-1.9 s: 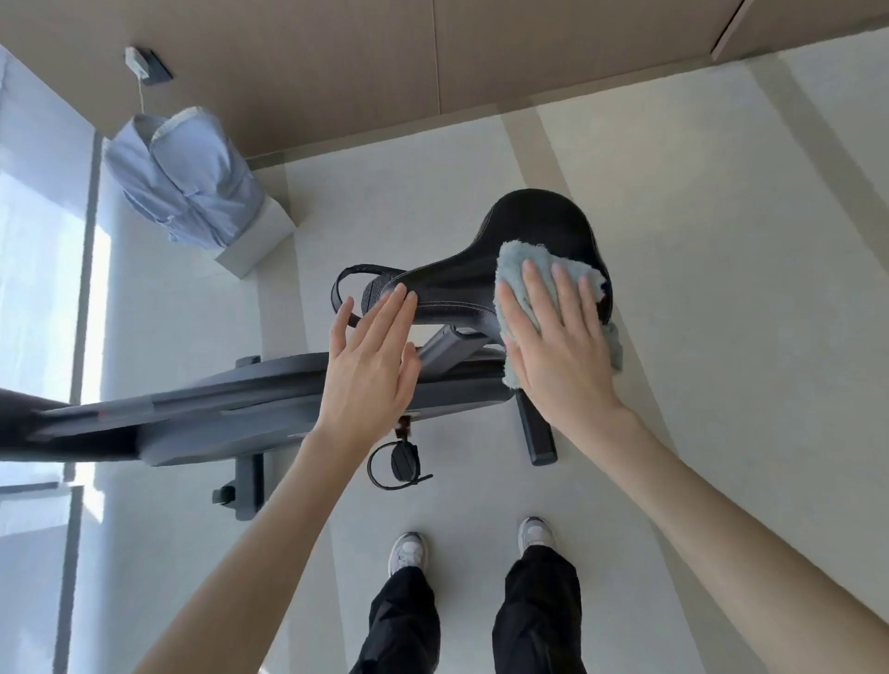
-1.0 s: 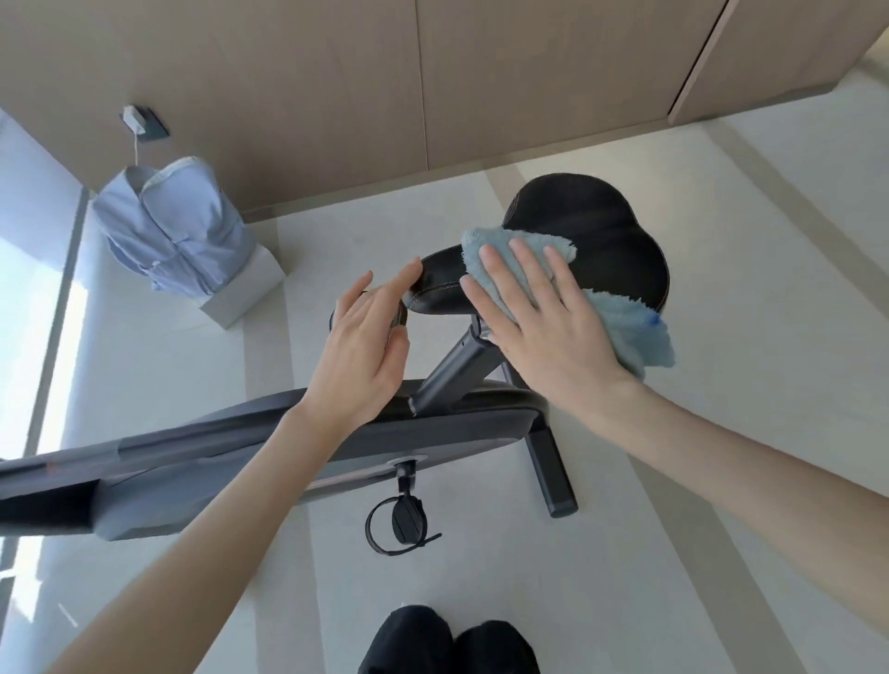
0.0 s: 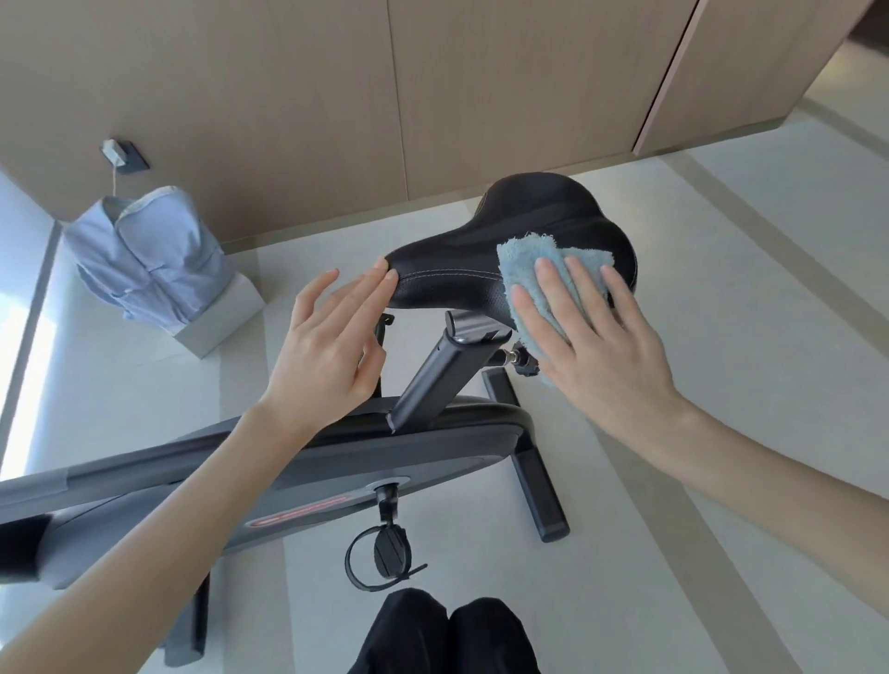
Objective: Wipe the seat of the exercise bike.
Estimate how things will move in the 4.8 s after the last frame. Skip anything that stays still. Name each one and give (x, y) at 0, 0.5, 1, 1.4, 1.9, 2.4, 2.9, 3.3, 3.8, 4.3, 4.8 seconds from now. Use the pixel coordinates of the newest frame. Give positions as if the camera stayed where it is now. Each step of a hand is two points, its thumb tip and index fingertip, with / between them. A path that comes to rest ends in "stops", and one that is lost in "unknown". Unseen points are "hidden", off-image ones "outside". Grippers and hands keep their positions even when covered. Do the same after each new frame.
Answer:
light blue-grey rag: (553, 295) (496, 278) (522, 284) (402, 275) (481, 276) (593, 295) (595, 262) (611, 276) (624, 271) (622, 230) (558, 210)
left hand: (360, 328)/(385, 275) (369, 325)/(388, 276) (370, 327)/(392, 278) (360, 333)/(380, 288) (386, 335)/(392, 281) (450, 321)/(452, 271) (506, 285)/(508, 242) (554, 278)/(542, 242) (581, 252)/(556, 237) (581, 236)/(539, 218) (563, 211)/(515, 206)
right hand: (547, 316)/(530, 269) (440, 308)/(446, 227) (503, 329)/(497, 224) (374, 315)/(383, 238) (495, 322)/(482, 228) (587, 370)/(596, 258) (580, 238)/(590, 225) (594, 281)/(600, 246) (620, 281)/(609, 241) (631, 223)/(595, 206) (530, 173)/(501, 164)

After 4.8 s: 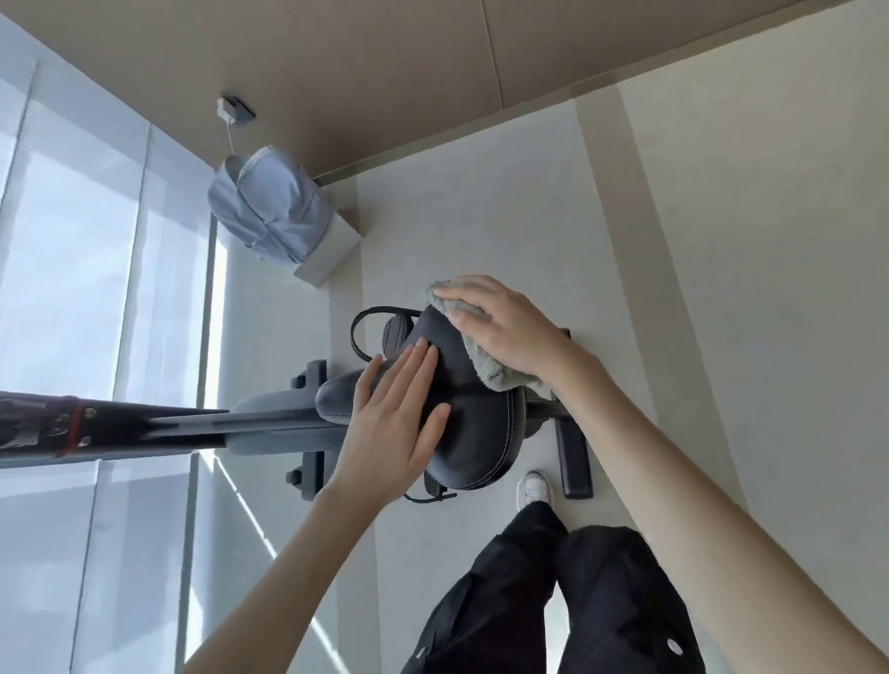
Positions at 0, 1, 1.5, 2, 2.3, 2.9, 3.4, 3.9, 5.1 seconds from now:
light blue-grey rag: (482, 343) (452, 342) (436, 353) (437, 361) (355, 403) (438, 334) (363, 403) (444, 344) (458, 333)
left hand: (442, 393)/(430, 348) (475, 386)/(435, 380) (478, 442)/(434, 434) (483, 445)/(433, 441) (469, 440)/(435, 441) (472, 396)/(430, 438) (475, 409)/(433, 454) (487, 420)/(446, 452) (496, 431)/(454, 458)
right hand: (452, 310)/(433, 289) (399, 341)/(380, 348) (407, 413)/(378, 412) (421, 408)/(394, 404) (328, 433)/(303, 441) (444, 349)/(408, 357) (350, 429)/(311, 428) (458, 372)/(425, 393) (478, 345)/(444, 371)

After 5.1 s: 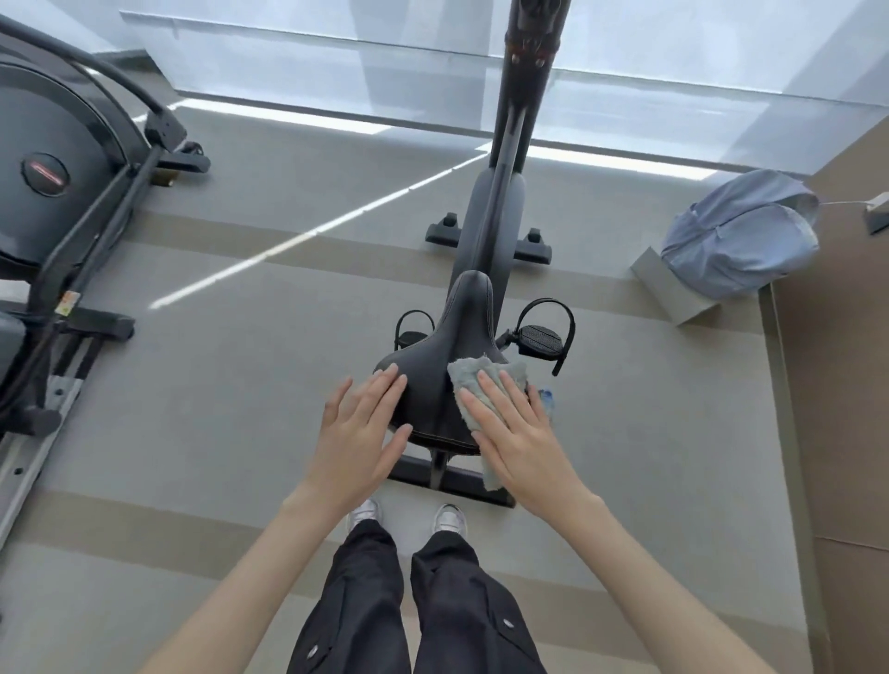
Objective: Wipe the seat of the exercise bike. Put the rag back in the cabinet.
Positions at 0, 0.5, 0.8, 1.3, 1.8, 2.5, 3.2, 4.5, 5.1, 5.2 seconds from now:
light blue-grey rag: (495, 410) (470, 319) (472, 315) (487, 406) (151, 532) hidden hidden hidden hidden hidden
left hand: (404, 417)/(396, 376) (410, 418)/(401, 378) (407, 421)/(402, 382) (409, 432)/(404, 394) (51, 573)/(62, 511) unknown
right hand: (478, 424)/(466, 388) (442, 306)/(447, 273) (443, 300)/(457, 265) (466, 416)/(458, 393) (151, 521)/(92, 499) unknown

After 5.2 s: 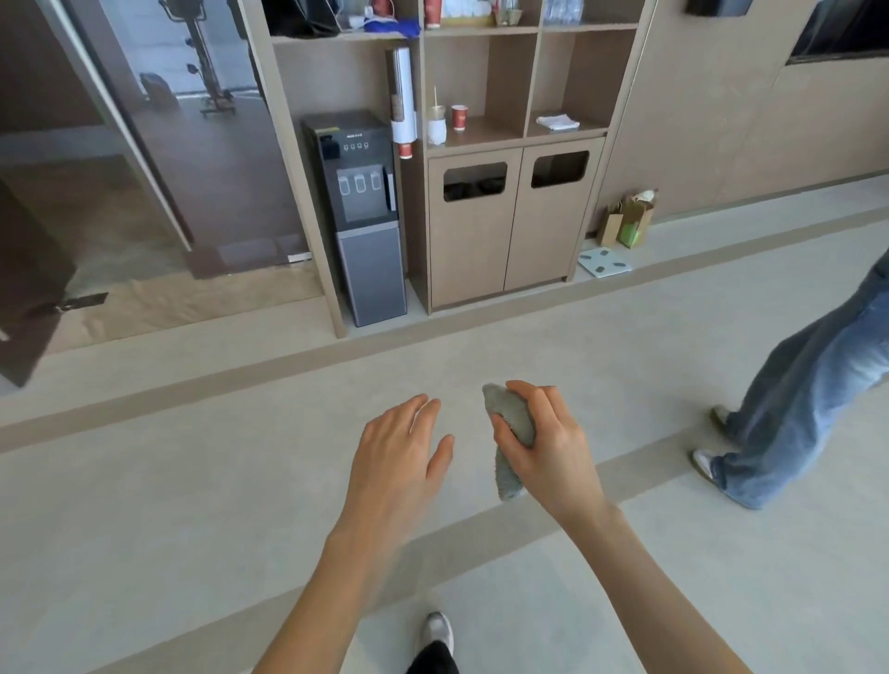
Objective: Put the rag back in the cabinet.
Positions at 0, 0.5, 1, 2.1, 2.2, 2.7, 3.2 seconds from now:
light blue-grey rag: (510, 436) (472, 266) (484, 180) (480, 109) (481, 108) (475, 106) (474, 136)
left hand: (446, 436)/(431, 414) (430, 270)/(422, 260) (451, 182)/(445, 178) (461, 113)/(456, 117) (463, 112)/(457, 116) (468, 111)/(462, 114) (466, 122)/(460, 126)
right hand: (497, 417)/(506, 386) (466, 255)/(473, 239) (479, 173)/(484, 162) (477, 103)/(479, 100) (477, 101)/(479, 100) (472, 100)/(473, 102) (469, 135)/(468, 136)

